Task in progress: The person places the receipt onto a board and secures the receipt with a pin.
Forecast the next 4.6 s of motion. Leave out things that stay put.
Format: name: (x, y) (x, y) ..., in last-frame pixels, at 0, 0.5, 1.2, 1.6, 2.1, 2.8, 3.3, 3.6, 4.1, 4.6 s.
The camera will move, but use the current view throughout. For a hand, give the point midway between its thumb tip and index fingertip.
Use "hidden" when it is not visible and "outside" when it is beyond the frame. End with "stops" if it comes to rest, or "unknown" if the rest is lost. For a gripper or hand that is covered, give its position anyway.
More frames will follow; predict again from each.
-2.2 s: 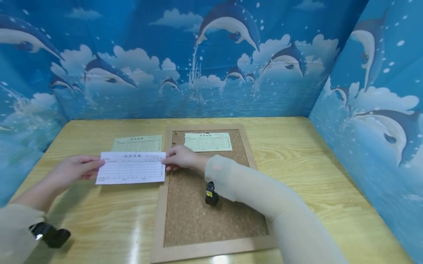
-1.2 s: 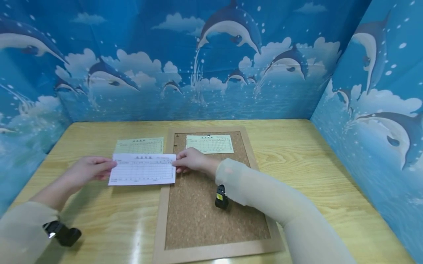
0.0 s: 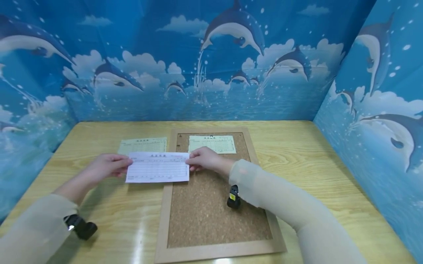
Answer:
white paper receipt: (158, 167) (164, 166) (169, 166) (174, 165) (180, 165) (187, 163) (193, 163) (197, 163) (202, 163) (206, 163)
left hand: (132, 161) (139, 161) (144, 161) (148, 161) (155, 161) (162, 159) (167, 165) (171, 167) (177, 169) (181, 168)
right hand: (187, 165) (191, 164) (196, 163) (200, 163) (205, 161) (211, 160) (216, 159) (220, 158) (224, 158) (228, 158)

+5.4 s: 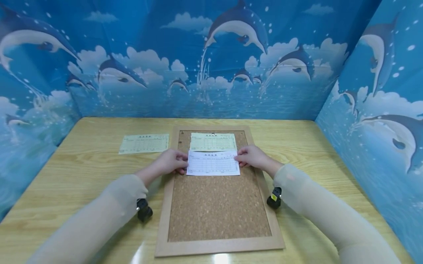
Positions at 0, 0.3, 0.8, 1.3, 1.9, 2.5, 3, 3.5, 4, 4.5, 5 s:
left hand: (188, 162) (189, 163) (189, 164) (189, 165) (190, 167) (203, 173) (204, 178) (203, 177) unknown
right hand: (235, 159) (236, 160) (236, 159) (236, 160) (236, 160) (230, 162) (229, 168) unknown

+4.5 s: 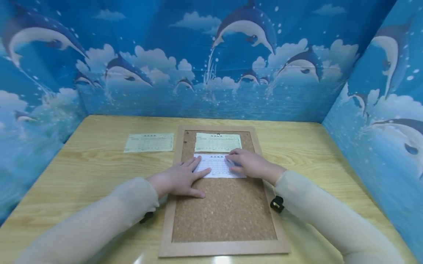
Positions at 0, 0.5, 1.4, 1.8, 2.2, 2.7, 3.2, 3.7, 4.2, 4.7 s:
right hand: (226, 163) (219, 155) (212, 148) (204, 143) (199, 140) (190, 141) (186, 139) (187, 142) stops

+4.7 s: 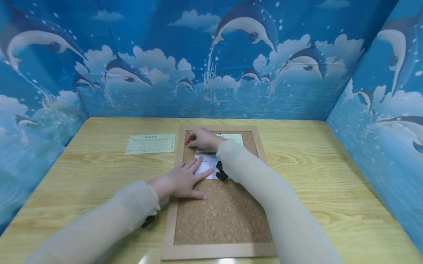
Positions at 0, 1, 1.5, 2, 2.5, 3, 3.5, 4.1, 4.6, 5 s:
small push pin: (186, 144) (185, 146) (186, 146) (186, 146) (190, 146) (194, 146) (201, 146) (209, 148) (213, 149) (216, 150)
right hand: (186, 145) (185, 147) (185, 147) (185, 146) (189, 146) (193, 146) (200, 146) (208, 147) (211, 149) (215, 151)

